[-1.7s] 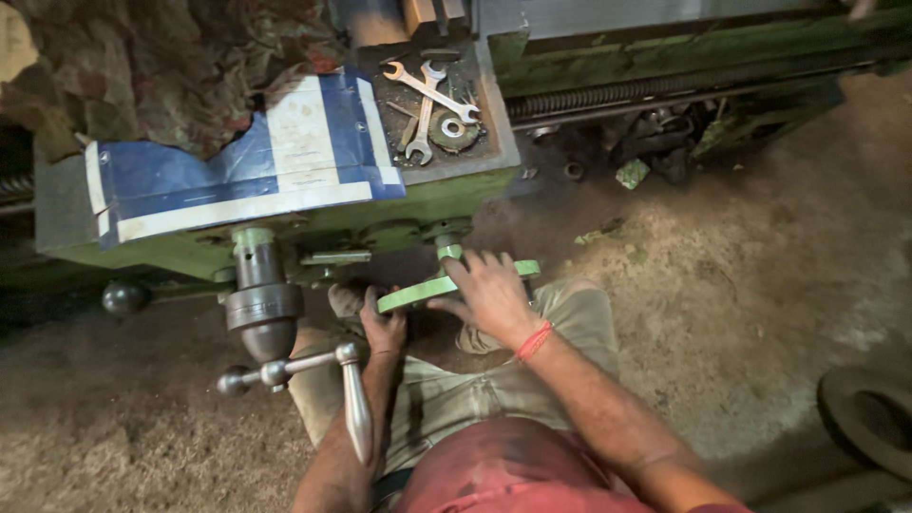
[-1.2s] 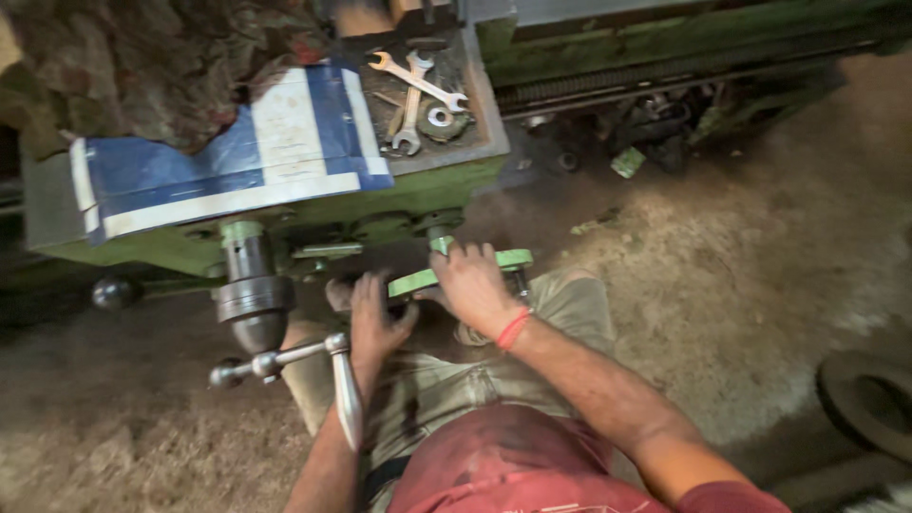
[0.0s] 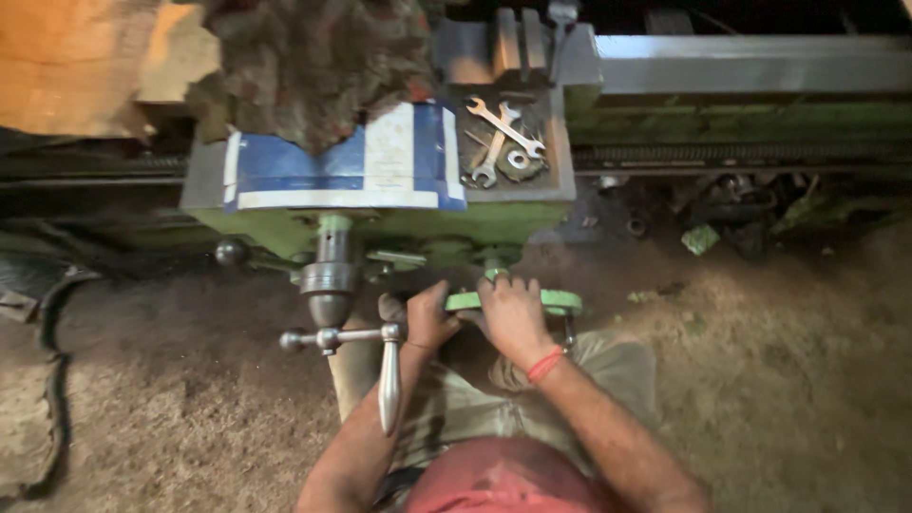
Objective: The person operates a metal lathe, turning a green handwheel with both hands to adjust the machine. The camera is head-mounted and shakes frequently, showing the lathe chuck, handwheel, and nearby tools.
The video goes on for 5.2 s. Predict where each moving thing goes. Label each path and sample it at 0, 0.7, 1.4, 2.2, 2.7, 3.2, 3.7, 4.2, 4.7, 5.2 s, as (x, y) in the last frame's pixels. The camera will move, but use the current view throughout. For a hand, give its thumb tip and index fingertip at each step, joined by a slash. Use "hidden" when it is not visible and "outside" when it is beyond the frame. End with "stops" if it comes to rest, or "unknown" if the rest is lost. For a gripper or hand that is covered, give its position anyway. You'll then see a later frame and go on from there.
right hand: (462, 315)/(486, 291) (462, 313)/(485, 287) (455, 317)/(480, 293) (450, 316)/(476, 296) (450, 317)/(473, 297) (450, 319)/(473, 299) (448, 320)/(469, 296) (446, 319)/(467, 297) (445, 317)/(465, 298) (482, 319)/(501, 288)

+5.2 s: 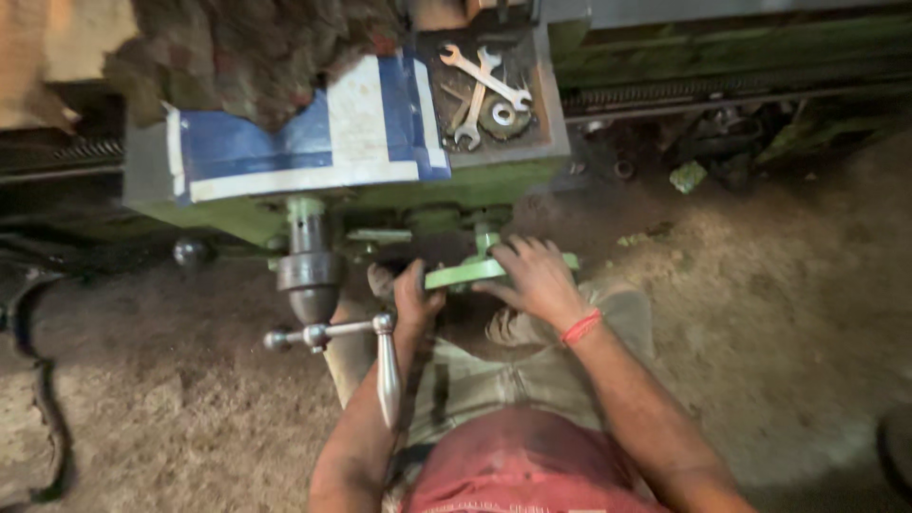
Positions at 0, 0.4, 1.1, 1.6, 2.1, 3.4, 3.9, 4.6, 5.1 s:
green handwheel: (500, 271) (502, 272) (501, 272) (510, 261) (510, 259) (508, 257) (509, 257) (520, 237) (510, 250)
left hand: (444, 275)/(426, 273) (446, 271)/(427, 282) (447, 272)/(428, 279) (455, 263)/(439, 270) (454, 263)/(438, 271) (452, 257)/(438, 268) (452, 258)/(438, 267) (464, 263)/(448, 253) (455, 267)/(429, 245)
right hand: (477, 287)/(494, 253) (473, 292)/(503, 265) (472, 291)/(501, 261) (480, 282)/(503, 248) (478, 280)/(500, 251) (473, 280)/(497, 251) (473, 280)/(497, 252) (485, 263)/(507, 228) (472, 279)/(500, 253)

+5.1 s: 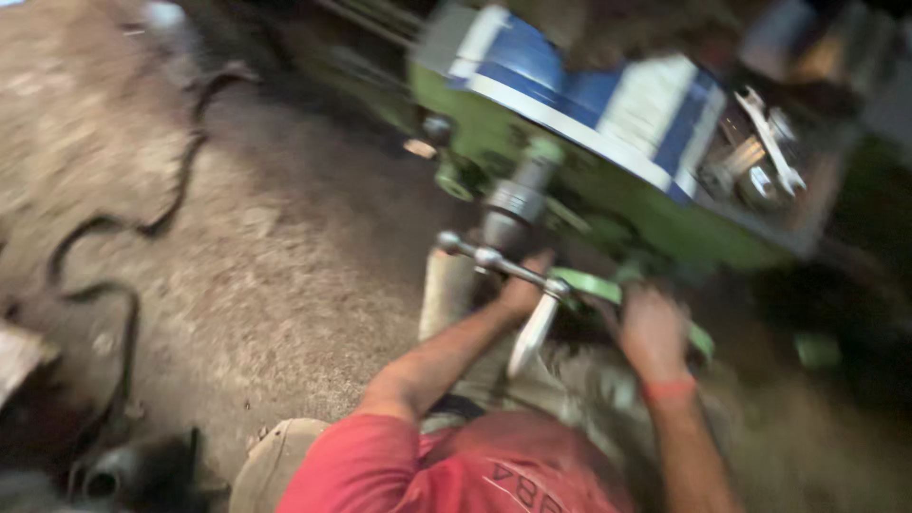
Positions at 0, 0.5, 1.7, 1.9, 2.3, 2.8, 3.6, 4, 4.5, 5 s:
green handwheel: (633, 301) (629, 318) (622, 318) (623, 316) (621, 318) (617, 317) (614, 315) (612, 315) (624, 314) (626, 311)
left hand: (565, 281)/(554, 247) (558, 320)/(568, 273) (561, 298)/(551, 270) (569, 304)/(551, 269) (569, 300)/(548, 274) (566, 299)/(547, 275) (561, 294)/(541, 274) (555, 292)/(540, 272) (570, 301)/(555, 273) (570, 296)/(551, 275)
right hand: (590, 302)/(629, 298) (572, 303)/(613, 291) (561, 301)/(597, 286) (577, 305)/(607, 280) (615, 328)/(652, 312) (610, 325)/(648, 311) (605, 323)/(644, 306) (602, 321)/(642, 306) (611, 327)/(650, 308) (615, 322)/(653, 312)

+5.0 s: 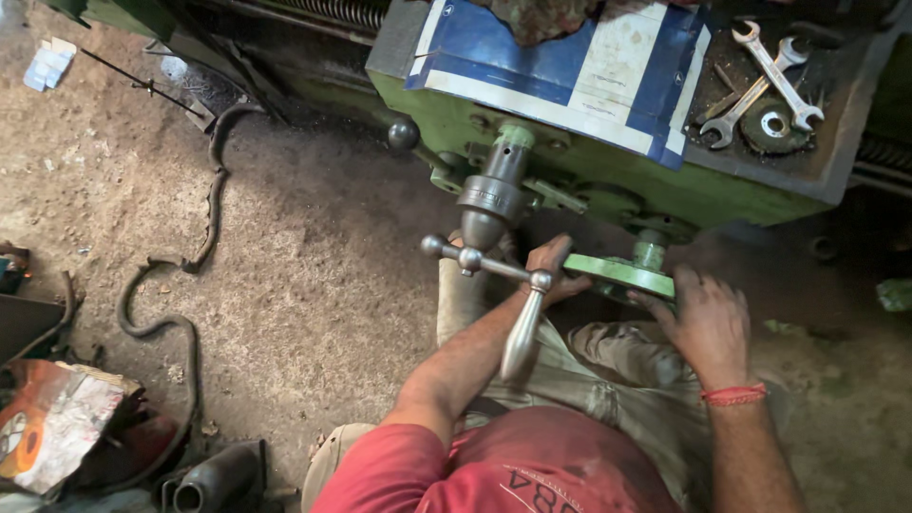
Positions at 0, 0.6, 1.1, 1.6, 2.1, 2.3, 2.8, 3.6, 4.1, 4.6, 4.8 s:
right hand: (637, 298)/(679, 282) (636, 295)/(678, 285) (632, 296)/(675, 278) (630, 294)/(671, 275) (620, 295)/(661, 278) (617, 294)/(658, 279) (610, 291)/(648, 276) (615, 290)/(655, 270) (617, 284)/(657, 264) stops

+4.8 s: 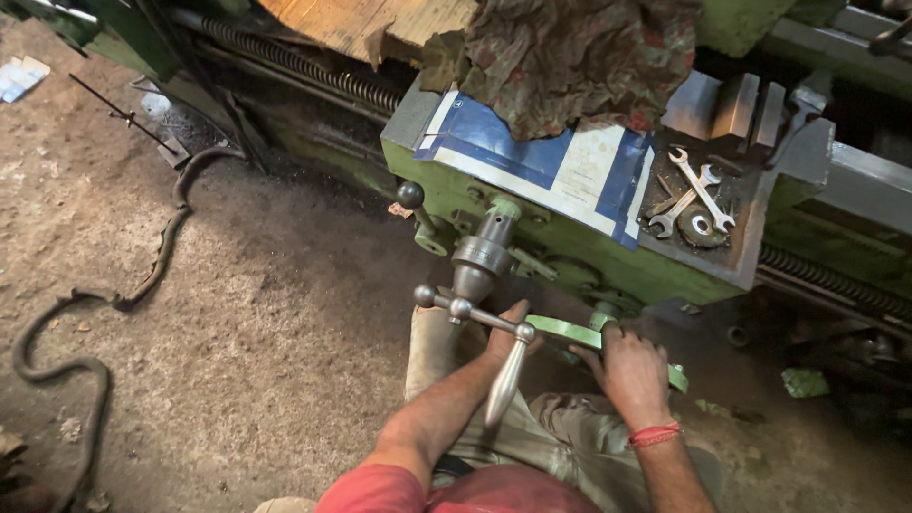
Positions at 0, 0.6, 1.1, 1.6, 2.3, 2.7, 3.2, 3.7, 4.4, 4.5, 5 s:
green handwheel: (608, 345) (608, 342) (608, 342) (608, 341) (604, 343) (600, 346) (597, 354) (593, 355) (601, 356) stops
left hand: (544, 334)/(528, 320) (545, 336)/(528, 316) (545, 337)/(528, 310) (544, 333)/(529, 311) (541, 324)/(531, 312) (538, 330)/(524, 307) (538, 342)/(524, 320) (524, 334)/(516, 317) (541, 329)/(527, 322) stops
right hand: (574, 348)/(610, 340) (574, 348)/(610, 340) (572, 349)/(609, 339) (569, 348)/(605, 336) (566, 347)/(600, 333) (566, 345)/(593, 336) (543, 345)/(573, 332) (563, 355)/(588, 330) (583, 359)/(609, 343) stops

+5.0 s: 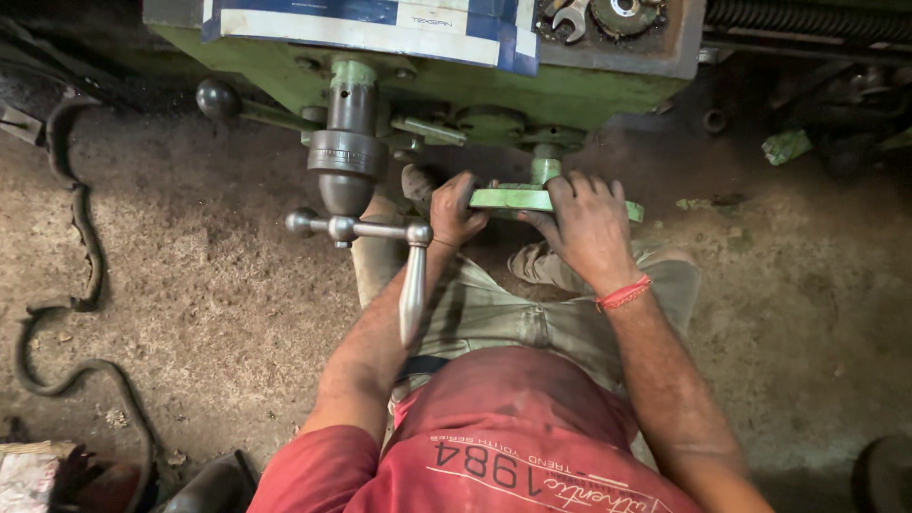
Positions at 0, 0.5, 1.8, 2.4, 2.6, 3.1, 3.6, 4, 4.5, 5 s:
left hand: (491, 197)/(475, 190) (498, 189)/(476, 191) (455, 149)/(468, 168) (459, 145)/(463, 173) (460, 145)/(460, 172) (463, 143)/(460, 166) (467, 139)/(463, 165) (468, 136)/(465, 164) (470, 133)/(470, 160) (472, 132)/(472, 151)
right hand: (523, 217)/(554, 192) (522, 216)/(552, 193) (514, 214)/(547, 189) (510, 214)/(543, 188) (509, 215)/(542, 187) (508, 214)/(540, 186) (505, 215)/(538, 193) (505, 215)/(537, 193) (500, 212)/(531, 188) (520, 200)/(531, 184)

